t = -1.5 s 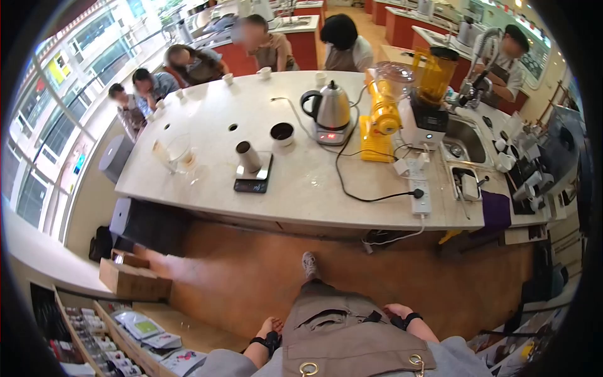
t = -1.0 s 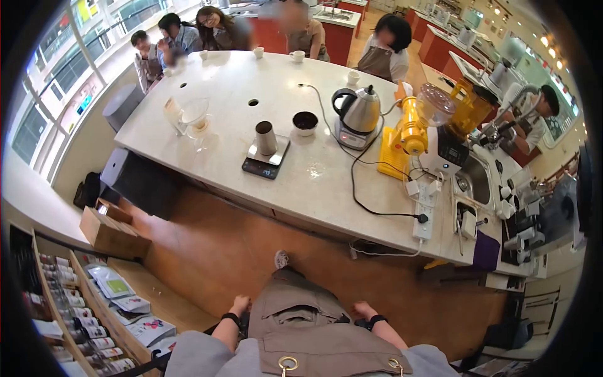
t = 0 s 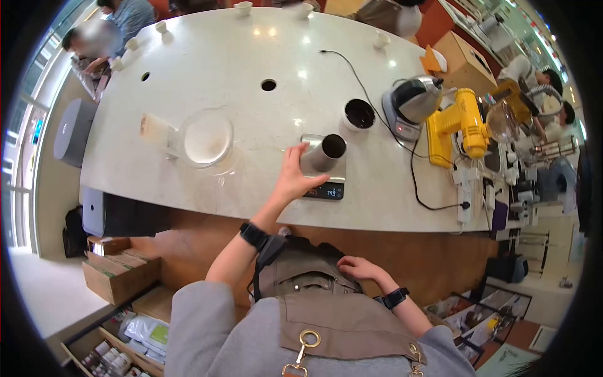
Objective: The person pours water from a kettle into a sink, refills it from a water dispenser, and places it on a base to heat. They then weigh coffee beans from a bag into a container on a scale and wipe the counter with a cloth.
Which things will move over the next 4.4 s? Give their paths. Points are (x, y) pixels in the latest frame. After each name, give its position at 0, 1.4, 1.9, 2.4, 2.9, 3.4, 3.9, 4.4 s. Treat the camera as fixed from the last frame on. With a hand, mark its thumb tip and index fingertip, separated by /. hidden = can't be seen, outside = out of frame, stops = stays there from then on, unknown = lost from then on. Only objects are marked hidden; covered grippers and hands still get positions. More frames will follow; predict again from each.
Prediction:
left hand: (325, 176)/(308, 147) (334, 168)/(322, 134) (290, 181)/(289, 163) stops
right hand: (340, 268)/(337, 265) (359, 246)/(355, 244) (367, 222)/(361, 225) (371, 216)/(363, 226) stops

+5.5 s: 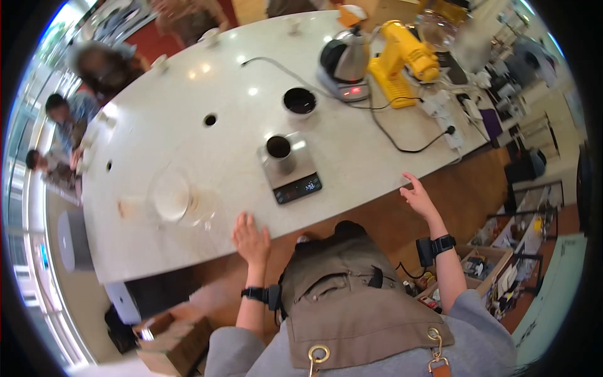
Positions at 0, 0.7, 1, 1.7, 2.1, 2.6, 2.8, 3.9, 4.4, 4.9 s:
small white coffee bean bag: (135, 208) (135, 208) (135, 208) (308, 262) (382, 228) (410, 233) (418, 233) (349, 170) (293, 137) (272, 132)
left hand: (264, 227)/(250, 217) (233, 235)/(226, 234) (144, 231)/(131, 236) (282, 261)/(279, 257) (381, 218)/(377, 202) (399, 223)/(399, 217) (407, 223)/(409, 219) (349, 190)/(342, 176) (255, 159)/(255, 147) (242, 152)/(245, 138)
right hand: (400, 190)/(401, 178) (409, 175)/(398, 168) (373, 189)/(365, 182) (317, 282)/(265, 239) (383, 193)/(356, 209) (400, 214)/(383, 222) (412, 212)/(405, 217) (363, 212)/(324, 150) (308, 165)/(286, 121) (298, 138)/(274, 113)

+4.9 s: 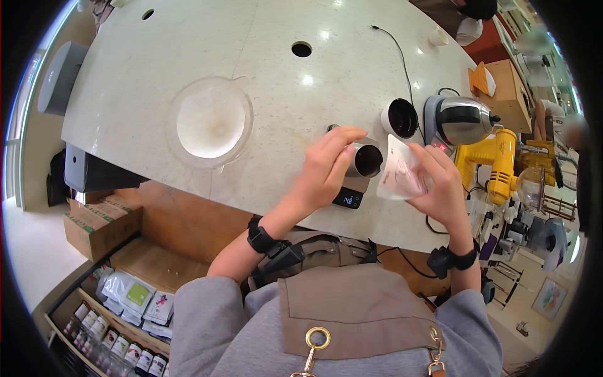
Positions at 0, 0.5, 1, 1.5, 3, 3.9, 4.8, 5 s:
left hand: (345, 148)/(361, 135) (352, 149)/(366, 139) (357, 145)/(371, 138) (356, 144)/(372, 140) (350, 143)/(362, 139) (346, 145)/(360, 139) (344, 147)/(356, 141) (343, 146)/(355, 141)

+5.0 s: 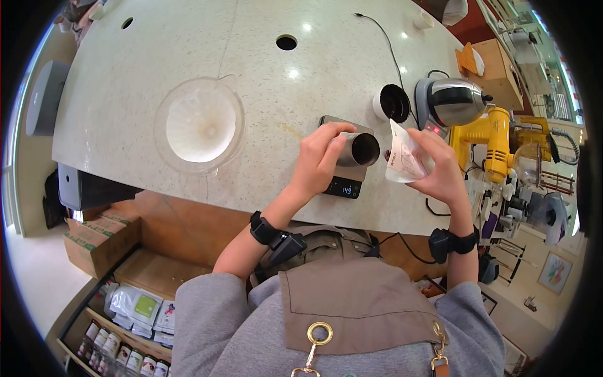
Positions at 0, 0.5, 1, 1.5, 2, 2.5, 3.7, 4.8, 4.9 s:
small white coffee bean bag: (406, 155) (412, 152) (425, 181) (418, 232) (430, 242) (429, 244) (306, 174) (301, 73) (301, 73)
left hand: (339, 137)/(350, 130) (336, 138)/(348, 130) (368, 166)/(384, 150) (439, 228)/(441, 204) (443, 234)/(442, 232) (437, 242)/(438, 239) (315, 189)/(312, 183) (299, 143)/(298, 139) (306, 159)/(306, 155)
right hand: (404, 175)/(411, 132) (406, 172)/(411, 128) (433, 198)/(423, 143) (436, 226)/(427, 207) (451, 240)/(452, 242) (446, 248)/(444, 245) (385, 209)/(389, 219) (378, 186)/(376, 195) (371, 181)/(369, 189)

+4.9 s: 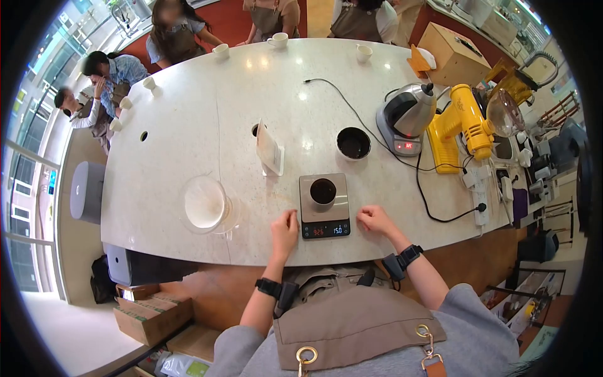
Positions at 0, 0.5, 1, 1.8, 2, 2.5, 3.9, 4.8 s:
left hand: (294, 213)/(295, 211) (318, 233)/(303, 211) (319, 243)/(300, 211) stops
right hand: (358, 215)/(359, 222) (354, 219)/(352, 223) (344, 236)/(354, 229) stops

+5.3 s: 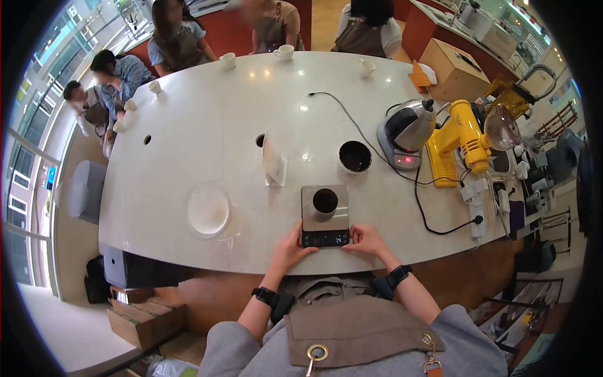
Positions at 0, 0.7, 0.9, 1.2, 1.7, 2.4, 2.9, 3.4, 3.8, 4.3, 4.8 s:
purple cloth: (515, 217) (515, 217) (515, 217) (515, 217) (515, 217) (517, 216) (514, 216) (523, 246) (503, 280) (451, 319) (410, 340)
left hand: (317, 251)/(300, 218) (315, 251)/(299, 220) (312, 252)/(299, 219) (300, 262)/(290, 241) (498, 268)/(495, 266) (514, 233)/(517, 227) (513, 233)/(514, 227) (525, 245)/(526, 244) (507, 289)/(509, 280) (464, 326)/(460, 326) (409, 348)/(410, 342)
right hand: (345, 248)/(354, 238) (348, 250)/(353, 243) (378, 260)/(380, 257) (419, 265)/(416, 267) (484, 299)/(478, 299) (521, 253)/(521, 250) (525, 228)/(527, 226) (534, 240)/(535, 237) (516, 270)/(513, 271) (466, 329)/(455, 322) (428, 341)/(411, 340)

